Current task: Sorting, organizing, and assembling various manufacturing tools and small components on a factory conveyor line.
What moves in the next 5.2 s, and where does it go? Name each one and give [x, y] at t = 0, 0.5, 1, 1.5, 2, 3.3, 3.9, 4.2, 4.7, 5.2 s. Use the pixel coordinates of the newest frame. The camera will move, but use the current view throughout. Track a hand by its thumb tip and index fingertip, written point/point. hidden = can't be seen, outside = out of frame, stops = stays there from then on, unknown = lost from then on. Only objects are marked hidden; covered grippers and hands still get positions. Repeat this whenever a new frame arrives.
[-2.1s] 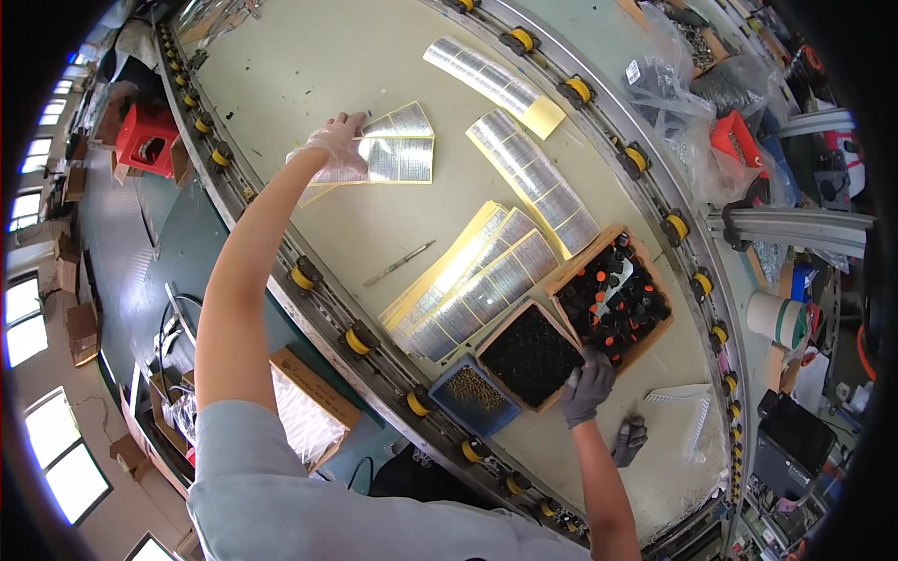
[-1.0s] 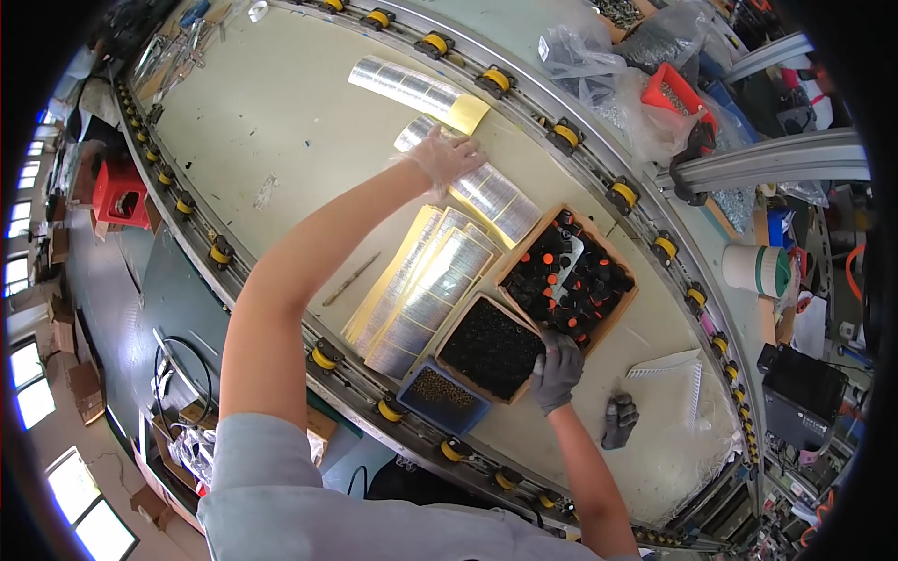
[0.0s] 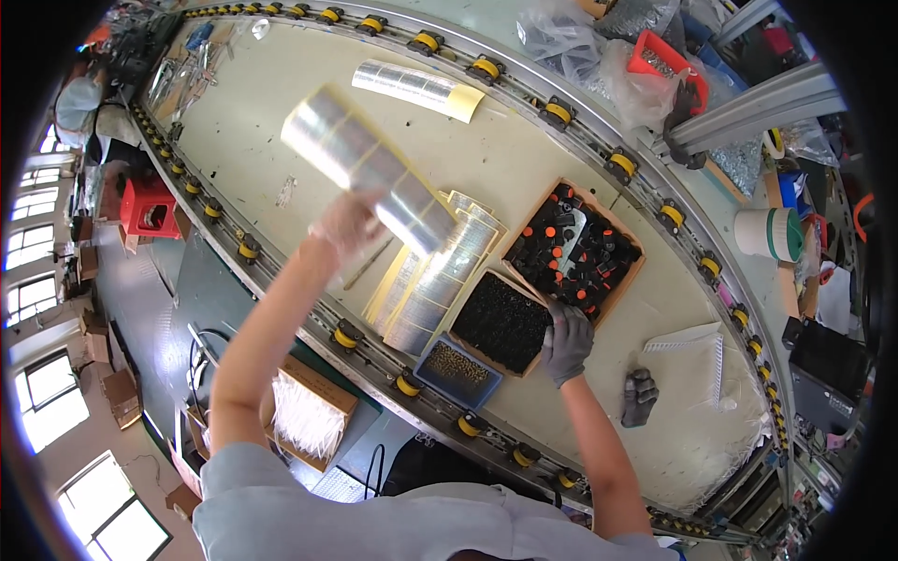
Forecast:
curled silver label sheet: [369, 168] [423, 270] [446, 272] [453, 277] [428, 295] [428, 295] [428, 295] hidden hidden hidden
narrow silver label sheet with yellow end: [418, 88] [418, 88] [418, 88] [418, 88] [418, 88] [415, 225] [397, 236] [445, 293] stops
stack of yellow-backed silver label sheets: [404, 285] [404, 285] [423, 261] [433, 284] [411, 292] [411, 292] [411, 292] hidden hidden hidden
left hand: [389, 189]/[386, 189] [427, 288]/[443, 291] [418, 294]/[403, 284] [453, 225]/[443, 215] [476, 183]/[467, 150] [418, 206]/[414, 178] [393, 254]/[384, 225] [478, 328]/[453, 296] [573, 455]/[579, 443] [550, 474]/[558, 453]
right hand: [551, 328]/[556, 304] [548, 326]/[551, 302] [549, 328]/[554, 304] [549, 329]/[553, 304] [546, 329]/[550, 306] [578, 392]/[578, 382] [585, 446]/[583, 441] [596, 486]/[595, 480] [596, 520]/[601, 512] [569, 466]/[569, 459]

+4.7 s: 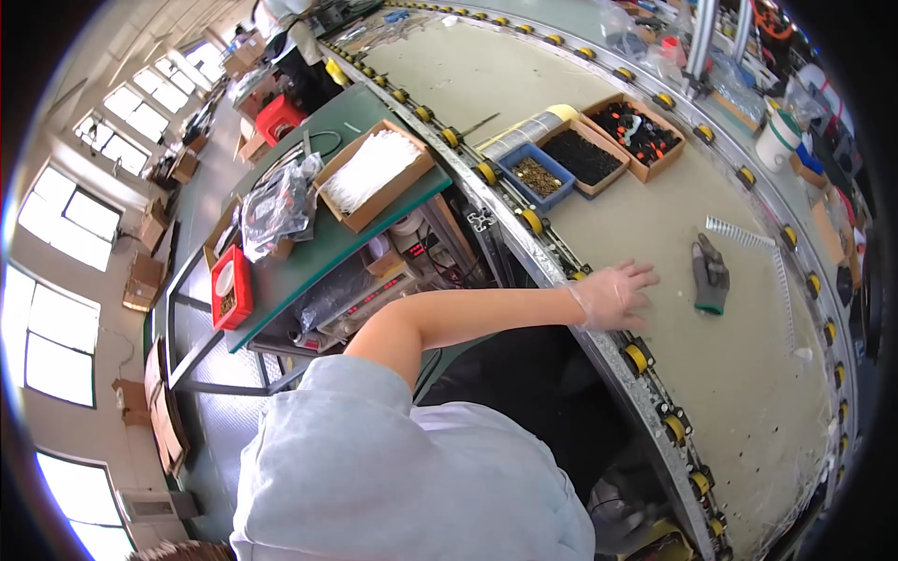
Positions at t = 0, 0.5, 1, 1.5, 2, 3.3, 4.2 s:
left hand: [640, 328]/[648, 305] [609, 353]/[620, 329] [582, 345]/[606, 329] [608, 313]/[613, 307] [624, 299]/[624, 296] [681, 281]/[707, 263] [680, 258]/[687, 259]
right hand: [647, 515]/[655, 503] [608, 453]/[608, 447] [610, 352]/[603, 349] [599, 436]/[592, 431] [574, 495]/[577, 485] [687, 363]/[688, 354] outside

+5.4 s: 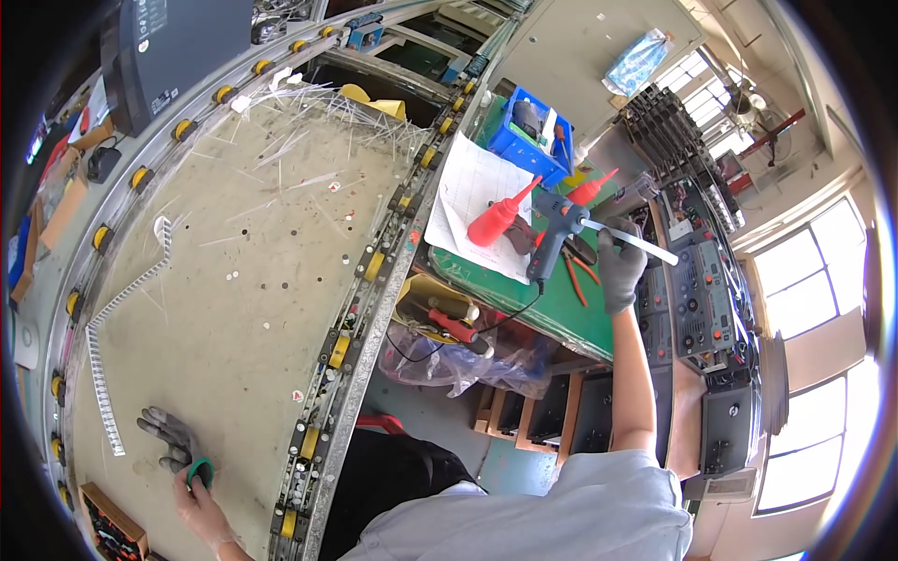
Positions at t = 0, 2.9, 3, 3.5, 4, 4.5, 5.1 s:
dark grey work glove with green cuff: [177, 443] [180, 440] [180, 440] [178, 437] [175, 435] [147, 502] [137, 516]
large blue plastic tool bin: [533, 136] [532, 128] [527, 125] [508, 89] [309, 140] [211, 354] [187, 460]
left hand: [192, 478]/[192, 471] [195, 493]/[181, 479] [196, 491]/[182, 476] [220, 481]/[205, 466] [257, 472]/[218, 449] [175, 476]/[157, 473] [197, 516]/[171, 505]
right hand: [605, 233]/[610, 224] [541, 124]/[532, 129] [547, 126]/[538, 128] [513, 122]/[502, 120] [369, 169]/[361, 166] [298, 325]/[301, 324] [199, 381]/[198, 367]

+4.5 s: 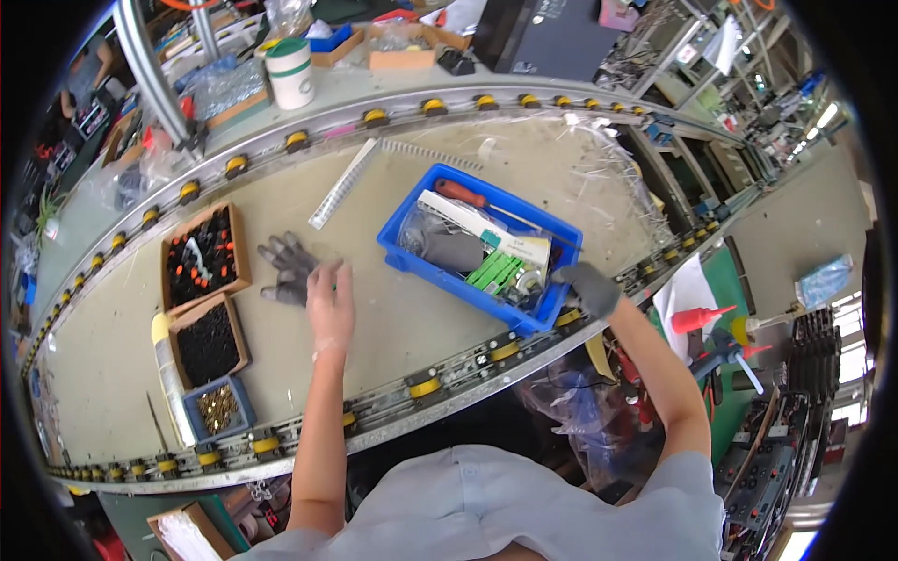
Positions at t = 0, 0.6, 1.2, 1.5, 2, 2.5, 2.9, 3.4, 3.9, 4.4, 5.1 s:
large blue plastic tool bin: [480, 247] [400, 281] [401, 289] stops
folded light grey glove: [452, 251] [452, 251] [310, 264] [298, 280] [317, 287] [256, 302] [267, 307] [281, 315] stops
green packet with red mark: [494, 272] [494, 272] [424, 319] [392, 302] [380, 240] [501, 245] [533, 274] [522, 273] [507, 271] stops
white paper strips with teal binder clip: [484, 229] [484, 229] [484, 229] [484, 229] [484, 229] [484, 229] [400, 286] [356, 304] [333, 264] [377, 302] [368, 301]
clear bag with yellow pad: hidden [426, 262] [426, 262] [426, 262] [426, 262] [426, 262] [426, 262] [427, 256] [460, 298] [510, 250] [545, 266]
silver open-ended wrench: hidden hidden hidden hidden [414, 280] [414, 280] [409, 281] [403, 282] [396, 284] [427, 307] [413, 300]
left hand: [359, 281]/[339, 266] [358, 315]/[350, 287] [310, 276]/[306, 244] [298, 290]/[293, 262] [314, 303]/[307, 272] [271, 303]/[251, 287] [349, 299]/[350, 266] [358, 296]/[373, 275] [336, 293]/[322, 268] [378, 310]/[388, 278] [366, 312]/[364, 296]
right hand: [555, 284]/[553, 286] [483, 249]/[486, 242] [444, 309]/[403, 273] [413, 288]/[397, 275] [402, 245]/[401, 229] [521, 228]/[513, 218] [544, 261]/[542, 255] [445, 276]/[426, 255] [492, 325]/[482, 319] [546, 267]/[549, 256] [567, 261]/[576, 246]

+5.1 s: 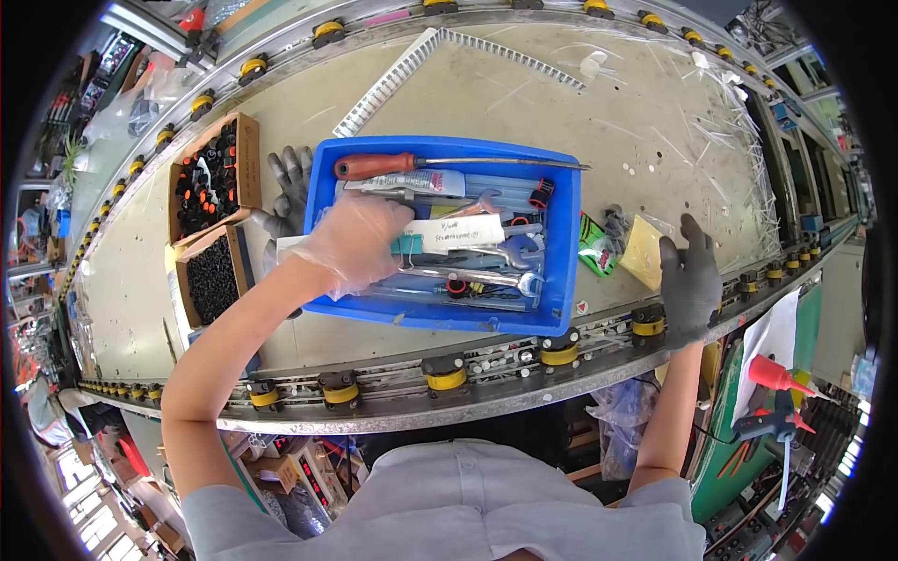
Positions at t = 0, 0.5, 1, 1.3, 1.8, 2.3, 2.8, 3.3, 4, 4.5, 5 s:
white paper strips with teal binder clip: [400, 238] [401, 272] [325, 309] [333, 346] [332, 335] [341, 339] stops
red-handled screwdriver: [411, 163] [411, 163] [447, 78] [512, 85] [506, 99] stops
glue tube in orange and white pack: [407, 182] [407, 182] [417, 106] [499, 109] [488, 126] stops
silver metal socket tool: hidden hidden [370, 191] [370, 191] [380, 189] [489, 51] [516, 86] stops
silver open-ended wrench: [456, 250] [417, 269] [373, 291] [397, 330] [390, 329] [411, 330] stops
empty clear plastic bag: [332, 243] [332, 243] [332, 243] [332, 243] [332, 243] [341, 243] [332, 270] [305, 279] [291, 318] stops
clear bag of small silver screws: hidden hidden hidden hidden [314, 207] [314, 207] [314, 207] [340, 234] [306, 219] [137, 81] hidden
left hand: [391, 258]/[391, 236] [403, 271]/[413, 259] [320, 323]/[313, 297] [327, 355]/[322, 328] [325, 354]/[328, 311] [347, 279]/[358, 250] [320, 305]/[322, 292] [299, 276]/[296, 284] [371, 234]/[367, 233] [379, 246]/[362, 229] [450, 304]/[435, 282]
right hand: [672, 245]/[687, 227] [456, 192]/[449, 157] [494, 111]/[473, 81] [533, 99]/[524, 84] [421, 199]/[422, 184] [516, 76]/[524, 64] [476, 135]/[468, 119] [381, 199]/[387, 181] [372, 253]/[368, 219] [225, 1]/[235, 7] outside

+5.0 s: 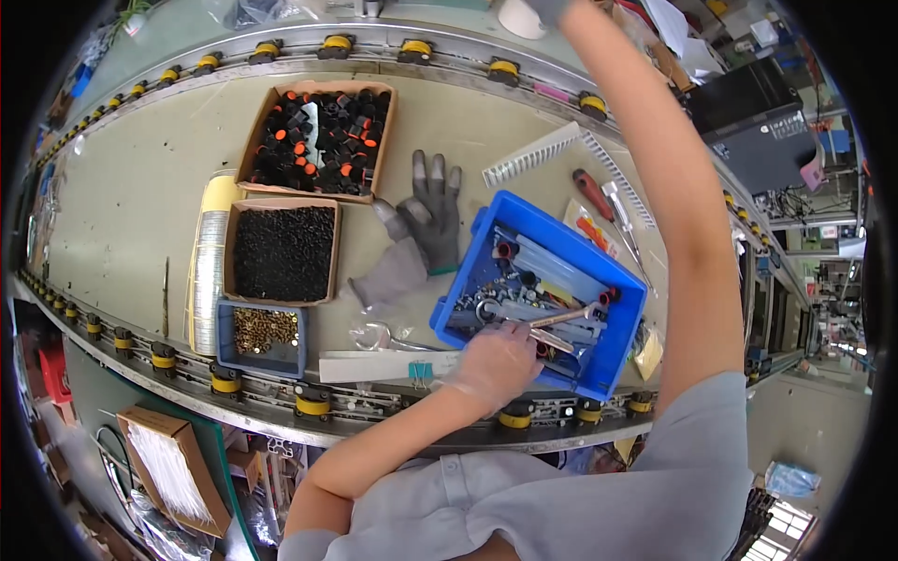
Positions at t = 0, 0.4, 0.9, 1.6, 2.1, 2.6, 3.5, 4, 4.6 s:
black and red ring fitting: [505, 250] [505, 250] hidden hidden hidden hidden [225, 423] [171, 491] hidden
black and red ring fitting: [543, 351] [543, 351] [543, 351] [541, 345] [537, 351] [542, 343] [212, 399] [162, 476] hidden
black and red ring fitting: [609, 296] hidden hidden hidden [587, 309] [650, 317] [218, 392] hidden hidden
bunch of translucent glue sticks: [554, 268] [554, 268] [554, 268] [554, 268] [554, 268] [554, 268] [554, 268] [563, 257] [592, 212]
left hand: [539, 366]/[528, 344] [509, 337]/[501, 321] [498, 256]/[503, 248] [527, 353]/[537, 346] [522, 356]/[532, 347] [537, 350]/[541, 346] [188, 392]/[206, 382] [142, 477]/[152, 470] [148, 555]/[150, 549]
right hand: outside [571, 295]/[573, 269] [597, 284]/[595, 259] [582, 302]/[588, 296] [586, 315]/[599, 312] [643, 325]/[647, 307] [566, 292]/[574, 267] [581, 277]/[581, 246] [600, 238]/[609, 203]

